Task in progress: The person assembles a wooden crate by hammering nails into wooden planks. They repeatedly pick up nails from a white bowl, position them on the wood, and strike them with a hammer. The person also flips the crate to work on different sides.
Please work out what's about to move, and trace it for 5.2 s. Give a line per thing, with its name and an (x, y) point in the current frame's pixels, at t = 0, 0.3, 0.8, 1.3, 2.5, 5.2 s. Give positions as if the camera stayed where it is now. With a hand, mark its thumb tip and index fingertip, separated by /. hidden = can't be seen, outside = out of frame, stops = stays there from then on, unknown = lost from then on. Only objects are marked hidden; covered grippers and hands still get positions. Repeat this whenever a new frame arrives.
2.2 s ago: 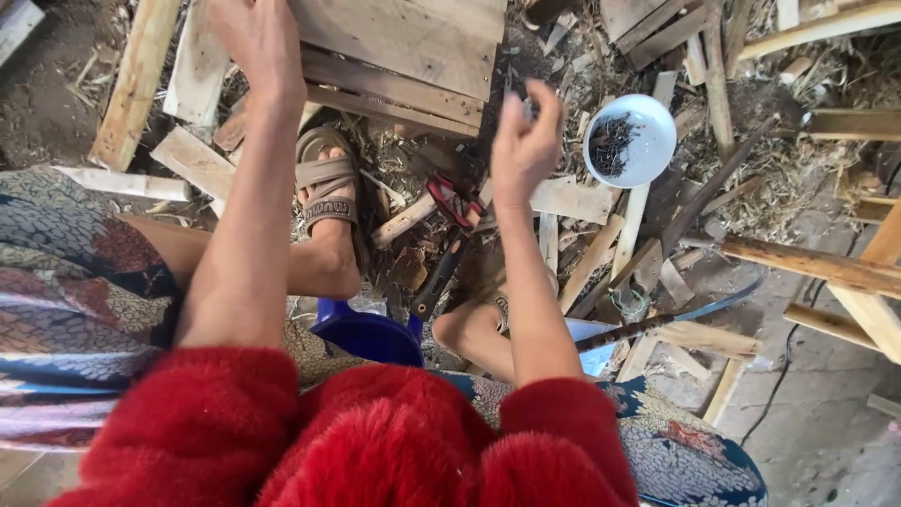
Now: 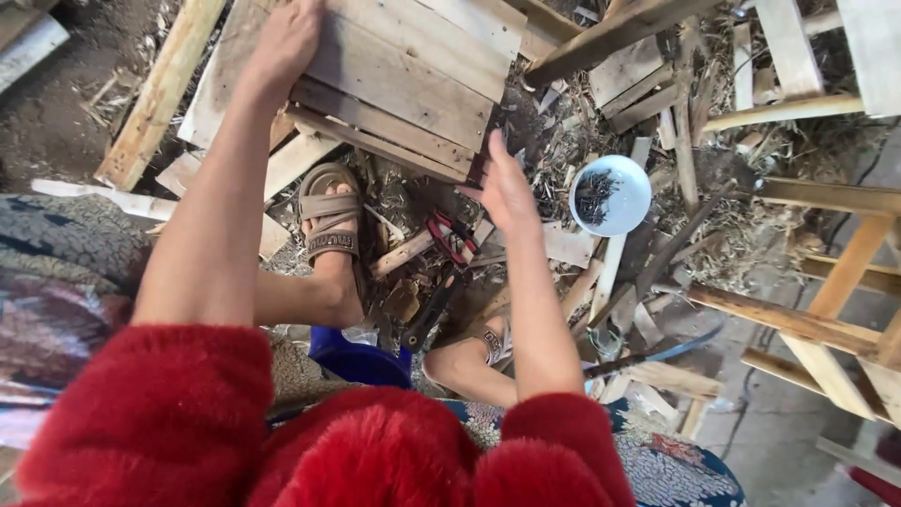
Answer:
wooden slatted crate: hidden (399, 85) (407, 86) (404, 91) (393, 102) hidden
claw hammer with black grip: (448, 289) (448, 289) (448, 289) (448, 289) (567, 170) (526, 216)
right hand: (488, 131)/(491, 141) (477, 125)/(487, 133) (492, 106)/(498, 110) (490, 220)/(503, 215) (544, 157)/(543, 166) (523, 196)/(532, 174)

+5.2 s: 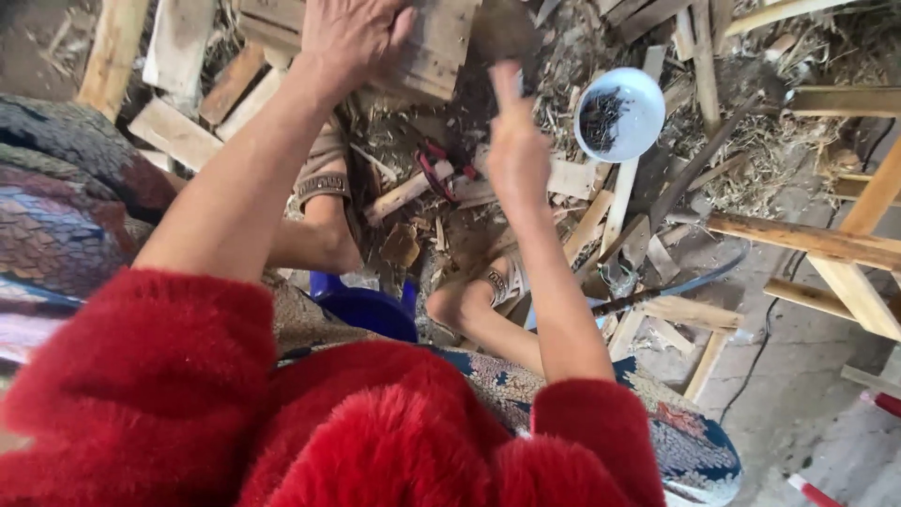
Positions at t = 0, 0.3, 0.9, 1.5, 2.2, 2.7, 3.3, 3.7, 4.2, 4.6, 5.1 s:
wooden slatted crate: hidden hidden (363, 3) (362, 1) outside outside outside outside outside outside (429, 8)
claw hammer with black grip: (512, 120) (514, 165) (518, 176) (520, 149) (598, 81) outside outside outside (654, 119) (547, 110) (550, 118)
short flat wooden plank: (369, 21) (369, 21) (369, 21) (369, 21) (369, 21) (369, 21) (369, 21) (369, 21) (369, 21) outside (428, 14)
right hand: (514, 108)/(522, 79) (506, 126)/(504, 120) (491, 130)/(481, 121) (495, 122)/(483, 113) (545, 60)/(535, 93) outside/(504, 33) outside/(504, 4) outside/(522, 3) (628, 85)/(591, 120) (513, 98)/(505, 109) (505, 114)/(508, 125)

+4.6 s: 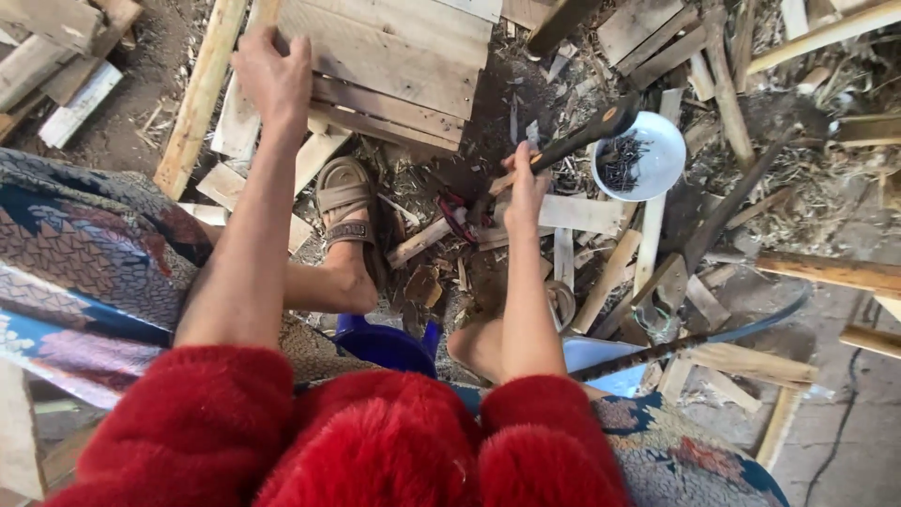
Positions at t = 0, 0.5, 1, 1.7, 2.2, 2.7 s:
wooden slatted crate: (387, 68) (436, 71) (404, 67) (468, 91) (445, 101) (433, 96)
claw hammer with black grip: (552, 152) (559, 158) (565, 217) (511, 268) (551, 227) (487, 233)
short flat wooden plank: (380, 63) (436, 76) (401, 67) (490, 112) (467, 114) (462, 101)
left hand: (295, 39)/(288, 51) (375, 23)/(349, 29) (360, 65)/(317, 20) (423, 146)/(515, 92) (440, 96)/(439, 85) (441, 70)/(428, 85)
right hand: (525, 144)/(518, 154) (520, 159)/(522, 168) (563, 183)/(540, 196) (522, 240)/(522, 229) (529, 220)/(526, 216) (474, 231)/(484, 224)

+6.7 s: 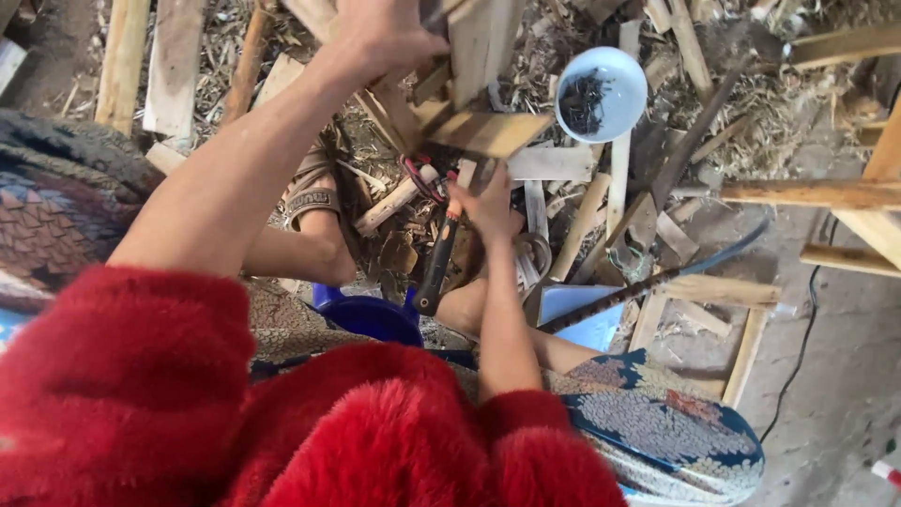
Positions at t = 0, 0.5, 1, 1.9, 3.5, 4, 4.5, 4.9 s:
wooden slatted crate: hidden hidden (392, 54) (388, 20) (392, 40) (387, 41) (386, 50) (372, 26)
short flat wooden plank: (486, 132) (523, 80) (474, 145) (420, 100) (524, 91) (586, 26) (566, 140) (574, 118)
right hand: (450, 179)/(485, 153) (484, 96)/(508, 58) (447, 133)/(459, 104) (408, 87)/(426, 50) (496, 83)/(510, 50) (569, 20)/(559, 24) (592, 156)/(572, 148) (583, 131)/(581, 105)

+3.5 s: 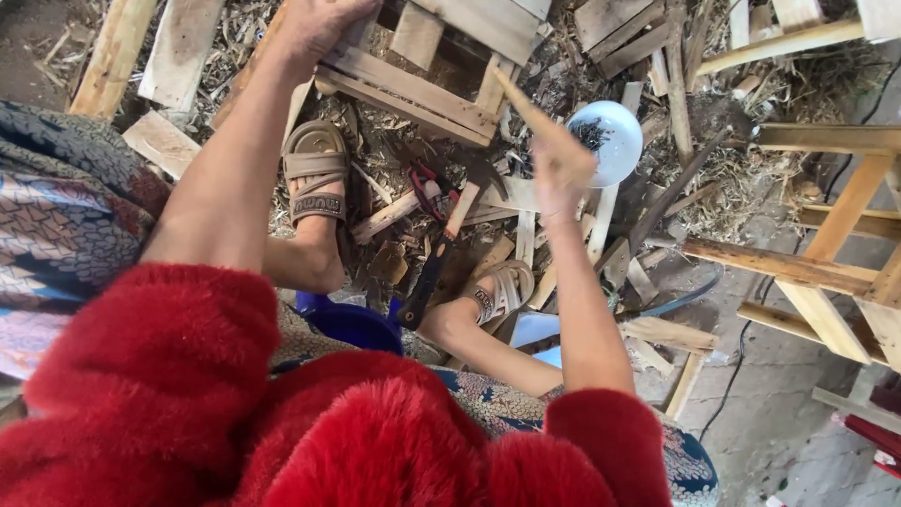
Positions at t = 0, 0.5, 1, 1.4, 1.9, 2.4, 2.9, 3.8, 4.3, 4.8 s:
short flat wooden plank: (549, 130) (613, 81) (573, 178) (595, 166) (624, 183) (470, 206) (499, 183) (502, 217) (420, 113) (398, 46)
left hand: (375, 2)/(353, 12) (370, 6)/(359, 9) (365, 8)/(348, 8) outside (526, 140)/(508, 140) (506, 105)/(506, 112) (536, 176)/(554, 123) (547, 181)/(569, 146) (448, 100)/(448, 63) (479, 138)/(497, 54)
right hand: (528, 119)/(551, 93) (607, 77)/(590, 74) (598, 200)/(580, 188) (611, 184)/(606, 157) (627, 196)/(639, 170) (483, 199)/(510, 191) (541, 215)/(569, 193) (529, 221)/(558, 210) (465, 216)/(469, 219) (468, 209)/(467, 208)

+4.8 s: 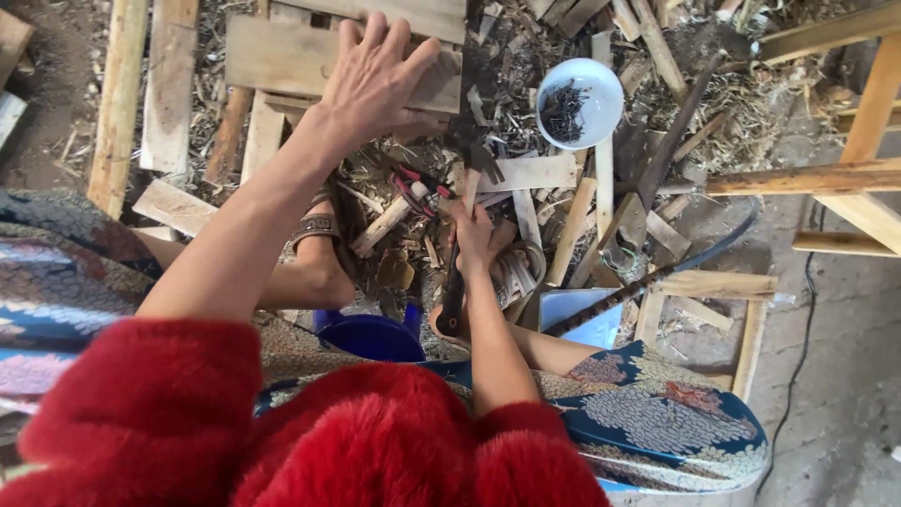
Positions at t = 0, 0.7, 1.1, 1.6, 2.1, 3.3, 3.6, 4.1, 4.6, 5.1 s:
claw hammer with black grip: (462, 232) (507, 175) (532, 137) (512, 136) (501, 232) (619, 176) (655, 187) (695, 171) (701, 185) (708, 201)
short flat wooden plank: (342, 63) (358, 73) (358, 75) (356, 69) (365, 70) (405, 158) (422, 177) (433, 212) (454, 231) (493, 208)
left hand: (437, 128)/(430, 42) (443, 118)/(439, 48) (444, 121)/(436, 52) (443, 120)/(436, 54) (458, 94)/(457, 27) (413, 72)/(474, 92) (446, 103)/(486, 123) (485, 142)/(492, 175) (498, 227)/(485, 242) (488, 263)/(504, 254)
right hand: (457, 203)/(458, 202) (502, 162)/(494, 158) (521, 130)/(526, 118) (512, 134)/(518, 116) (500, 193)/(501, 183) (595, 152)/(570, 182) (640, 154)/(594, 190) (691, 138)/(632, 171) (735, 160)/(680, 194) (744, 182)/(688, 206)

